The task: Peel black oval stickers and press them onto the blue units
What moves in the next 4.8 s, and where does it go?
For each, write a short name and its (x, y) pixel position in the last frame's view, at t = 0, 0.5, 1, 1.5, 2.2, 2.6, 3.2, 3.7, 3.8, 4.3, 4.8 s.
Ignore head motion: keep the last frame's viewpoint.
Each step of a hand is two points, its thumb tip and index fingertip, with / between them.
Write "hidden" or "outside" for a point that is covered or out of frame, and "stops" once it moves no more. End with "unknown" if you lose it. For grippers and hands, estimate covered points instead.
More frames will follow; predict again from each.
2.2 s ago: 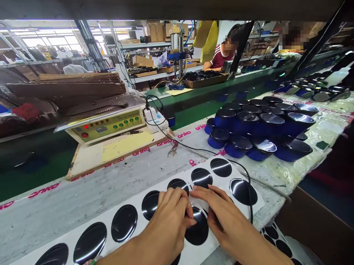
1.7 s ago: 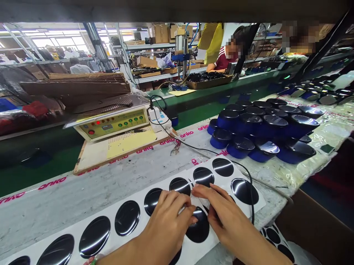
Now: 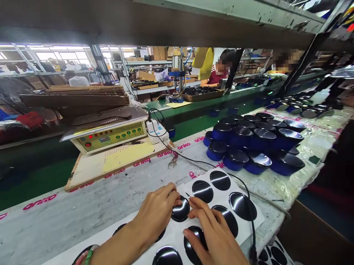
bunch of black ring-shaped sticker offcuts: hidden (167, 224) (164, 205) (157, 179) (169, 219) (160, 226) (140, 244) outside (104, 239) hidden hidden
left hand: (176, 198)/(179, 201) (178, 217)/(167, 228) (166, 215)/(165, 205) (171, 172)/(162, 169) (167, 232)/(182, 224) (181, 233)/(183, 234) (180, 237)/(180, 236) (143, 248)/outside (137, 219)/(121, 232) (171, 200)/(172, 199) (170, 203)/(171, 199)
right hand: (193, 228)/(189, 221) (202, 231)/(198, 227) (166, 131)/(166, 126) (224, 146)/(228, 131) (207, 224)/(179, 204) (203, 226)/(178, 203) (204, 226)/(178, 203) (205, 225)/(177, 202) (205, 224)/(177, 202) (181, 211)/(175, 195) (180, 211)/(174, 196)

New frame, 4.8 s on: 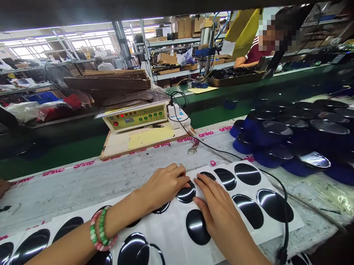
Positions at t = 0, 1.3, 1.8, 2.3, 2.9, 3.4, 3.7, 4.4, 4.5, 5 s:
bunch of black ring-shaped sticker offcuts: hidden (140, 246) (121, 187) (132, 197) (146, 210) (145, 228) (144, 241) outside (111, 259) hidden
thin black ring offcut: (152, 257) outside hidden hidden hidden hidden hidden hidden hidden hidden
left hand: (188, 185)/(190, 182) (148, 243)/(156, 235) (137, 195)/(131, 178) (167, 195)/(174, 203) (160, 203)/(143, 213) (151, 241)/(165, 220) (142, 242)/(163, 240) outside (134, 243)/(119, 251) (148, 202)/(167, 199)
right hand: (199, 195)/(194, 180) (201, 195)/(190, 181) (186, 210)/(179, 191) (184, 210)/(183, 187) (185, 208)/(184, 187) (170, 247)/(164, 218) (174, 240)/(169, 219) (175, 242)/(168, 217) (174, 246)/(168, 218) (169, 223)/(169, 218)

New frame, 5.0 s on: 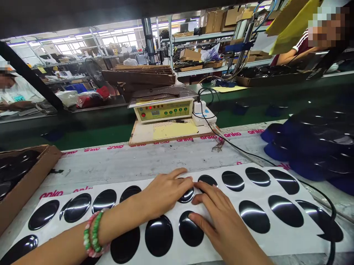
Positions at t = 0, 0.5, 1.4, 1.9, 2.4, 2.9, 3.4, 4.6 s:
bunch of black ring-shaped sticker offcuts: hidden hidden (107, 169) (135, 177) (156, 184) hidden hidden hidden
left hand: (174, 188)/(192, 189) (173, 188)/(188, 190) (134, 161)/(116, 161) (176, 198)/(187, 197) (158, 187)/(163, 184) (157, 191)/(166, 196) (158, 191)/(170, 197) (164, 190)/(164, 200)
right hand: (193, 210)/(193, 207) (192, 212)/(192, 207) (202, 213)/(205, 213) (205, 203)/(190, 186) (197, 205)/(186, 188) (177, 209)/(176, 190) stops

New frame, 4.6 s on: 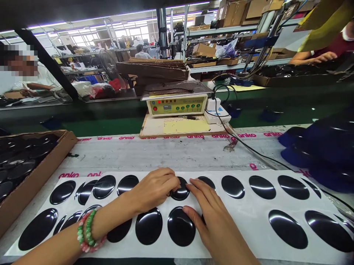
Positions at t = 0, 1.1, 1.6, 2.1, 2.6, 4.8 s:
bunch of black ring-shaped sticker offcuts: hidden outside (220, 214) (220, 217) (255, 236) (242, 222)
left hand: (175, 183)/(174, 193) (206, 259)/outside (186, 217)/(191, 207) (187, 221)/(191, 212) (185, 218)/(195, 211) (159, 206)/(170, 196)

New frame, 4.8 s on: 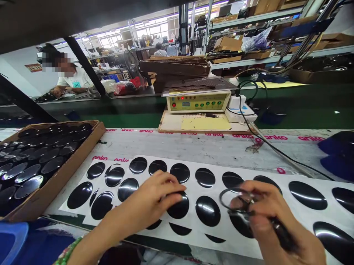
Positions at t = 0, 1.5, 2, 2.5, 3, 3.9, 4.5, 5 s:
bunch of black ring-shaped sticker offcuts: (265, 219) (232, 230) (224, 223) (244, 233) (232, 223) (215, 210) (200, 217) (185, 225)
left hand: (177, 193)/(187, 186) (179, 213)/(195, 206) (181, 228)/(184, 226) (142, 189)/(147, 203) (186, 183)/(193, 178) (134, 159)/(129, 162) (151, 218)/(153, 202) (147, 215)/(150, 213)
right hand: (240, 206)/(244, 225) (203, 213)/(229, 237) (205, 207)/(214, 220) (214, 224)/(215, 182) unknown

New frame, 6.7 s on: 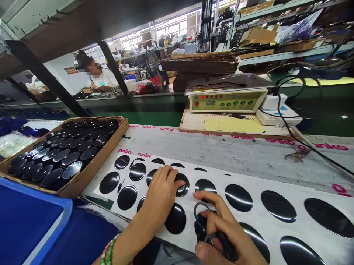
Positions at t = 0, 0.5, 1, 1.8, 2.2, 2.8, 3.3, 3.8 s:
white sheet of black oval stickers: (235, 221) (235, 221) (235, 221) (231, 219) (228, 219) (212, 237) (228, 216) (227, 212)
bunch of black ring-shaped sticker offcuts: hidden hidden (217, 225) (210, 219) (208, 218) hidden hidden hidden
left hand: (179, 180)/(180, 174) (178, 183)/(177, 171) (177, 193)/(173, 197) (143, 187)/(146, 192) (137, 177)/(137, 184) (180, 194)/(183, 208) (198, 221)/(190, 179) (161, 182)/(163, 171)

